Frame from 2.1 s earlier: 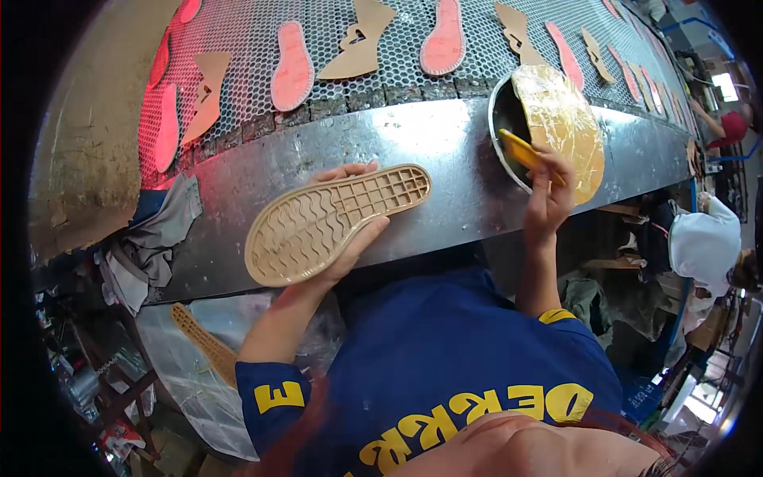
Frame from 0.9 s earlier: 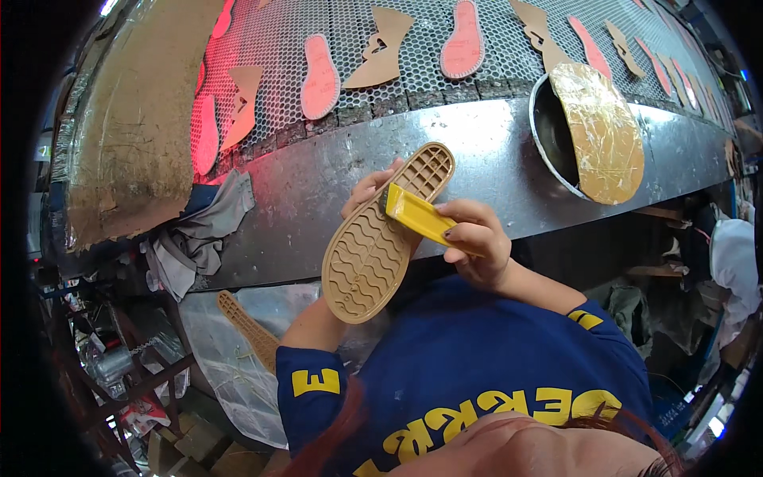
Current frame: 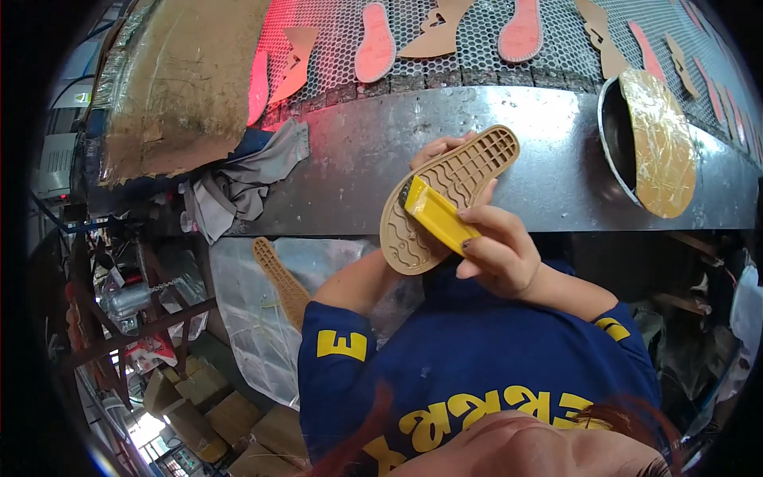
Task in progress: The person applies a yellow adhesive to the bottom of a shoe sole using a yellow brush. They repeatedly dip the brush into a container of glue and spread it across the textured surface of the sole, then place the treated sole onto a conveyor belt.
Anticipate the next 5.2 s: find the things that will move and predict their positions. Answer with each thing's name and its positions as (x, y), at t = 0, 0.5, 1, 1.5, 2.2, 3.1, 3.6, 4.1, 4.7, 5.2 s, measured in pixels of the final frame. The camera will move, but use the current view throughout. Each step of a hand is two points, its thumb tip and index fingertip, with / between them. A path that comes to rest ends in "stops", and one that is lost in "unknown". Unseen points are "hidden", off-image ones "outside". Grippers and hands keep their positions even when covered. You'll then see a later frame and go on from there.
yellow glue brush: (444, 219) (447, 234) (437, 247) (523, 154) (542, 165) (528, 136) (510, 164) (479, 218) (502, 145) (565, 133)
tan rubber shoe sole: (447, 197) (458, 197) (455, 193) (439, 151) (462, 173) (462, 165) (469, 160) (470, 153) (445, 133) (483, 146)
left hand: (492, 190)/(457, 145) (501, 207)/(481, 154) (502, 207)/(494, 157) (464, 177)/(478, 138) (444, 142)/(508, 163) (444, 128)/(500, 149) (457, 125)/(507, 135) (449, 118)/(507, 120) (433, 107)/(472, 103) (469, 113)/(507, 115)
right hand: (458, 275)/(475, 240) (454, 287)/(475, 247) (459, 282)/(472, 267) (528, 170)/(554, 161) (530, 158)/(530, 148) (517, 139)/(515, 127) (503, 169)/(501, 154) (464, 221)/(459, 206) (489, 149)/(488, 141) (576, 131)/(569, 116)

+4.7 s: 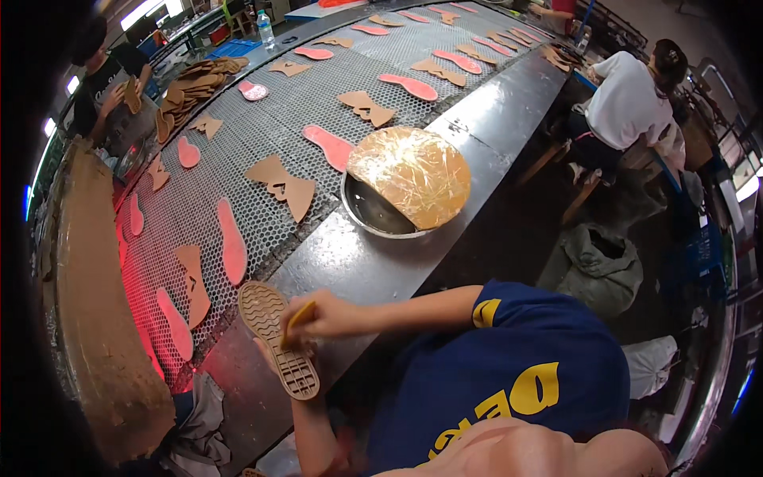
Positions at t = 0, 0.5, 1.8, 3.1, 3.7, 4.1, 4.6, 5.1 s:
yellow glue brush: (297, 322) (334, 261) (335, 282) (334, 291) (413, 185) (399, 199) (407, 194) (359, 223)
tan rubber shoe sole: (278, 339) (289, 332) (172, 245) stops
tan rubber shoe sole: (253, 472) (253, 472) (276, 433) (266, 341) (321, 255) (299, 263) (308, 256) (319, 258)
left hand: (248, 333)/(271, 303) (257, 325)/(284, 298) (319, 449)/(265, 460) (293, 373)/(284, 371) (316, 341)/(307, 304) (304, 328)/(321, 303) (330, 324)/(333, 285) (346, 321)/(346, 282)
right hand: (291, 334)/(286, 329) (338, 251)/(326, 247) (335, 276)/(326, 273) (335, 300)/(326, 290) (405, 190)/(403, 176) (401, 201)/(397, 195) (408, 191)/(405, 184) (369, 245)/(365, 218)

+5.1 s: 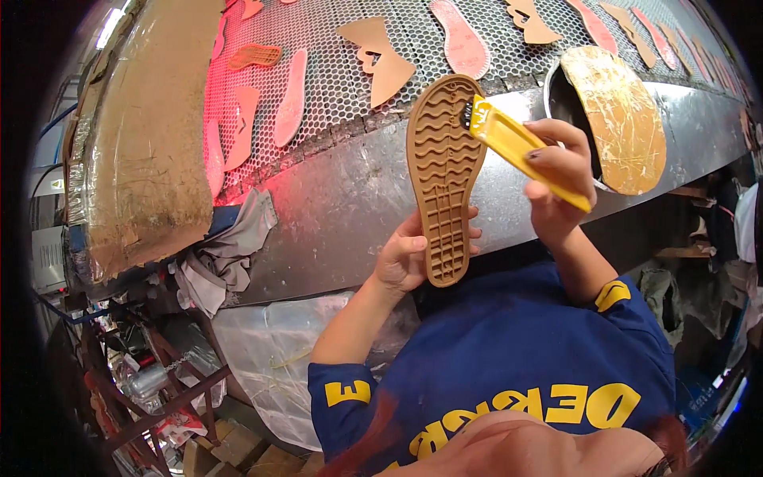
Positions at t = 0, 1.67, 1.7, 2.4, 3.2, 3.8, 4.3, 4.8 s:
yellow glue brush: (525, 150) (475, 252) (474, 253) (588, 142) (593, 150) (472, 251) (517, 202) (497, 251)
tan rubber shoe sole: (445, 179) (445, 183) (445, 184) (426, 204) (400, 255) (407, 255) (418, 255) (442, 255)
left hand: (424, 243)/(453, 191) (403, 194)/(446, 167) (402, 195)/(445, 167) (436, 239)/(442, 179) (467, 247)/(423, 206) (464, 248)/(433, 205) (481, 237)/(467, 193) (493, 236)/(468, 196)
right hand: (518, 188)/(535, 149) (478, 282)/(477, 252) (479, 284)/(477, 255) (594, 151)/(599, 137) (610, 157)/(608, 145) (472, 295)/(476, 252) (508, 223)/(525, 202) (488, 280)/(503, 252)

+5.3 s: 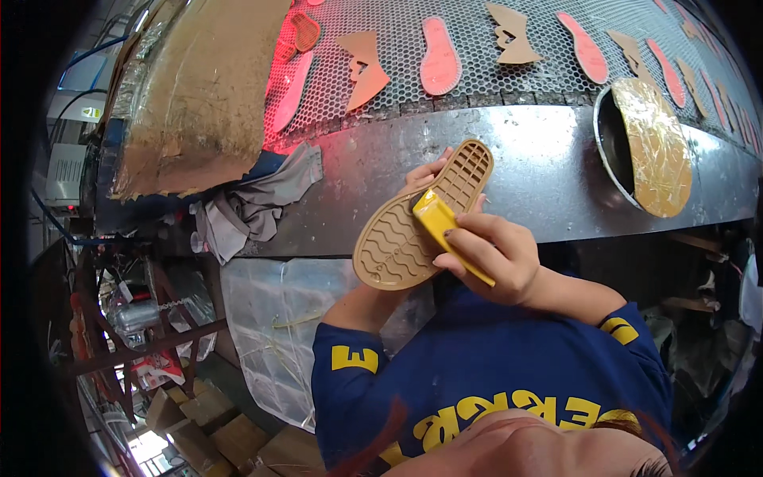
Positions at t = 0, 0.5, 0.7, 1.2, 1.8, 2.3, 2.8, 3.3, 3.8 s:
yellow glue brush: (451, 235) (428, 262) (445, 245) (449, 249) (598, 148) (635, 162) (619, 147) (534, 154) (513, 145)
tan rubber shoe sole: (423, 218) (452, 211) (459, 208) (464, 205) (474, 196) (500, 188) stops
left hand: (480, 200)/(462, 166) (504, 211)/(480, 170) (513, 213)/(490, 172) (513, 215)/(495, 177) (521, 227)/(521, 189) (505, 219)/(524, 175) (535, 243)/(538, 178) (546, 238)/(548, 203) (549, 240)/(547, 200)
right hand: (439, 263)/(455, 233) (423, 303)/(434, 265) (439, 284)/(450, 250) (452, 278)/(457, 248) (604, 160)/(605, 147) (639, 161)/(642, 154) (634, 157)/(639, 145) (551, 168)/(549, 156) (531, 153)/(527, 144)

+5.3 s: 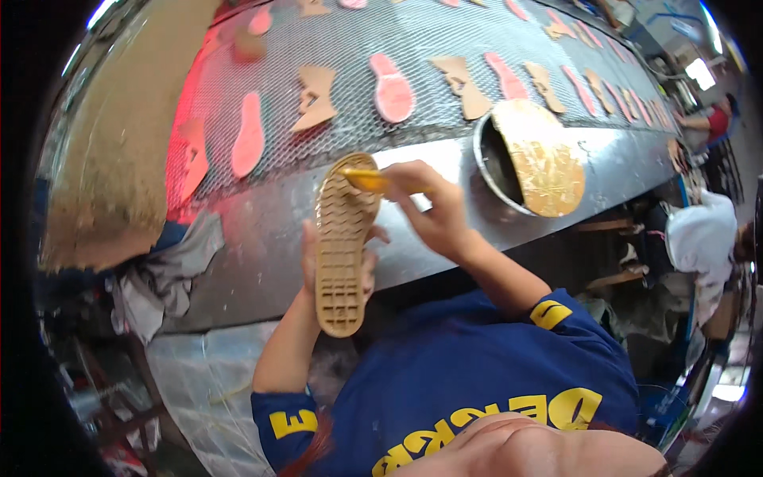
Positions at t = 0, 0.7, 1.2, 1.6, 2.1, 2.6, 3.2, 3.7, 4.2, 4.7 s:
yellow glue brush: (381, 181) (399, 214) (410, 234) (395, 218) (410, 206) (491, 181) (450, 174) (449, 182) (524, 171) (545, 171)
tan rubber shoe sole: (345, 243) (370, 250) (377, 241) (373, 237) (364, 223) (318, 45) (270, 58) stops
tan rubber shoe sole: hidden hidden hidden hidden outside outside outside (299, 476) (320, 249) (434, 205)
left hand: (298, 218)/(375, 211) (323, 217)/(391, 219) (329, 209)/(398, 214) (327, 204)/(386, 208) (323, 197)/(376, 200) (287, 27)/(317, 22) (356, 322)/(340, 285) (300, 461)/outside (308, 239)/(304, 222) (389, 209)/(418, 195)
right hand: (394, 189)/(389, 173) (402, 219)/(392, 203) (417, 239)/(399, 226) (398, 230)/(383, 216) (408, 211)/(403, 197) (496, 182)/(492, 171) (466, 173)/(458, 160) (459, 179)/(448, 168) (526, 178)/(530, 170) (547, 169)/(551, 163)

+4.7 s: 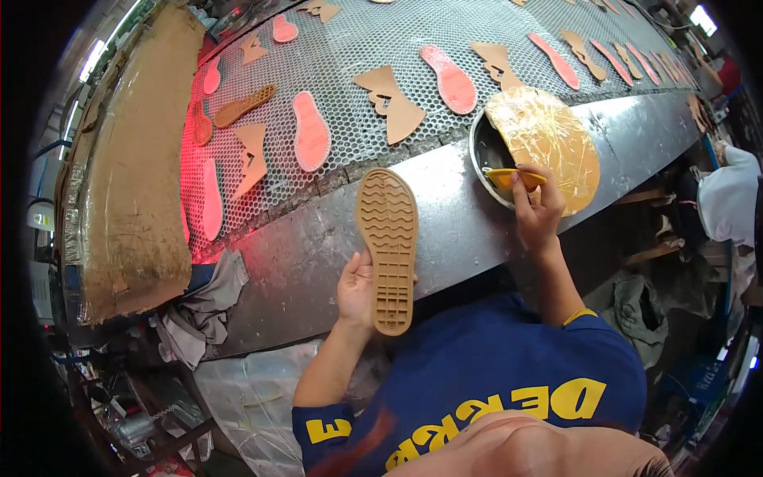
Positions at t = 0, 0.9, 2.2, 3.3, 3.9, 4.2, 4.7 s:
yellow glue brush: (515, 179) (442, 196) (424, 309) (538, 169) (439, 246) (444, 271) (478, 216)
tan rubber shoe sole: (389, 249) (421, 249) (398, 246) (362, 301) (385, 307) (408, 306) (419, 291)
left hand: (356, 253)/(384, 232) (392, 251)/(426, 226) (364, 234)/(407, 218) (404, 280)/(348, 243) (428, 284)/(407, 238) (390, 291)/(383, 239) (439, 266)/(412, 227)
right hand: (517, 176)/(520, 169) (433, 215)/(454, 200) (429, 324)/(433, 303) (540, 164)/(538, 156) (435, 282)/(447, 252) (449, 303)/(456, 270) (468, 233)/(486, 219)

